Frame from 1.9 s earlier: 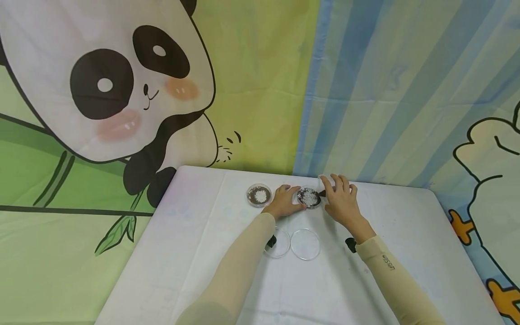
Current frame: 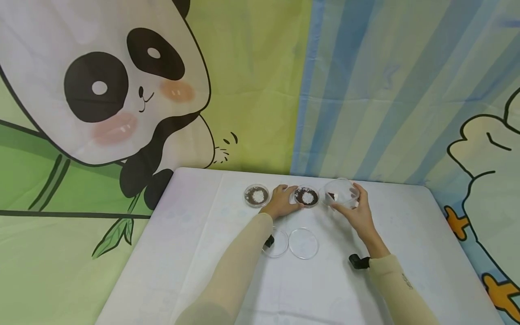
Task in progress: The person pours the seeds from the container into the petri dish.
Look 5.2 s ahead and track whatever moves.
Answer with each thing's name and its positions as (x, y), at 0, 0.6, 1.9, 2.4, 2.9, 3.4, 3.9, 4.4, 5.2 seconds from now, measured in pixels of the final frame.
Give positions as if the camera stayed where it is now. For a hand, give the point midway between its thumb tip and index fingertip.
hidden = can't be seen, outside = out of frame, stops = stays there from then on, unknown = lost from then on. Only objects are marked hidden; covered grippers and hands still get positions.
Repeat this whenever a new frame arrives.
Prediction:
clear plastic seed container: (340, 194) (356, 200) (385, 207) stops
right hand: (344, 193) (365, 200) (392, 205) (393, 206) (389, 197) (354, 196) (339, 194) (336, 198) (335, 199)

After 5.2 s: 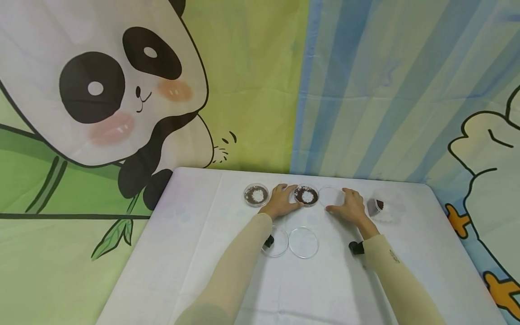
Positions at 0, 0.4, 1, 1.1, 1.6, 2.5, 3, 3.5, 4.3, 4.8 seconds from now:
clear petri dish lid: (331, 196) (332, 196) (331, 194) (330, 193) (324, 192) (311, 189) (307, 190) stops
right hand: (335, 198) (336, 197) (332, 194) (331, 194) (325, 193) (312, 188) (306, 188) (303, 188) (301, 191) (300, 192)

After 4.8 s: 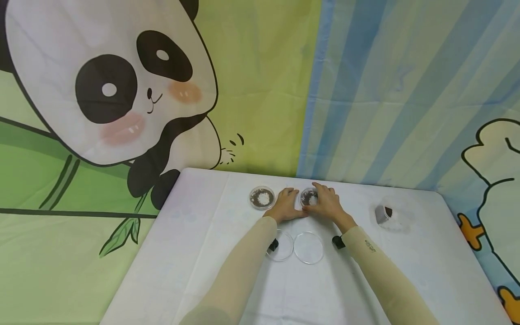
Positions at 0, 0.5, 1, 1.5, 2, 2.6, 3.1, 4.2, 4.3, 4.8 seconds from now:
clear plastic seed container: (394, 213) (394, 213) (394, 213) (394, 213) (394, 213) (394, 213) (395, 213) (386, 213) (382, 213) (359, 210)
left hand: (302, 202) (299, 203) (290, 210) (276, 237) (269, 245) stops
right hand: (307, 196) (312, 194) (322, 203) (330, 222) (335, 226) (380, 211) (399, 210) (390, 209) (386, 209) (362, 210)

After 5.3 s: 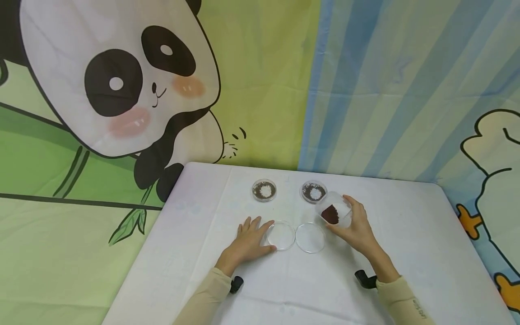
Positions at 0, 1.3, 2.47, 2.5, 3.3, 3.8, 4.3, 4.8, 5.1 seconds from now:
clear plastic seed container: (335, 210) (307, 222) (301, 224) stops
right hand: (335, 212) (304, 223) (296, 228) stops

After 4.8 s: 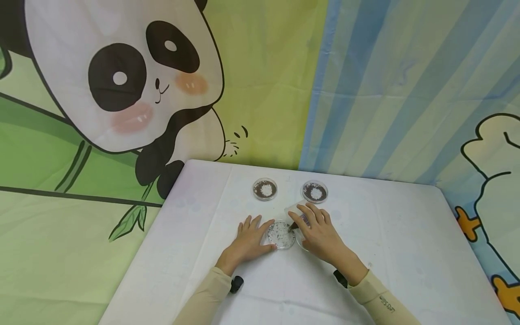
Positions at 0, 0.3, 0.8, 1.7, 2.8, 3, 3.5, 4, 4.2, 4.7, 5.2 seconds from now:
clear plastic seed container: (301, 222) (302, 222) (301, 222) (300, 222) (300, 223) (300, 223) (303, 221) (315, 218) (319, 217) (325, 212) (344, 203)
right hand: (295, 229) (295, 229) (294, 229) (294, 229) (294, 230) (294, 229) (302, 224) (317, 217) (323, 215) (331, 213) (349, 205)

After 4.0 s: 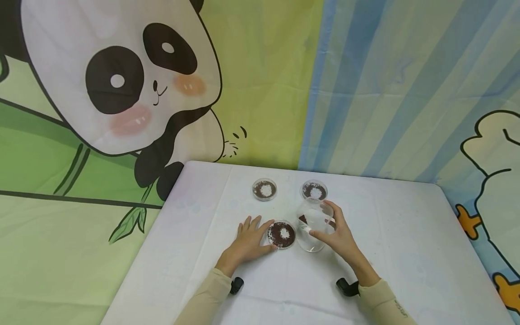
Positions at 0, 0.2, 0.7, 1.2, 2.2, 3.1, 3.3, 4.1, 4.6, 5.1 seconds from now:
clear plastic seed container: (314, 218) (318, 217) (324, 211) (343, 202) (376, 200) stops
right hand: (316, 217) (323, 214) (330, 212) (349, 205) (381, 198) (386, 197) (381, 195) (335, 209) (318, 230) (316, 240)

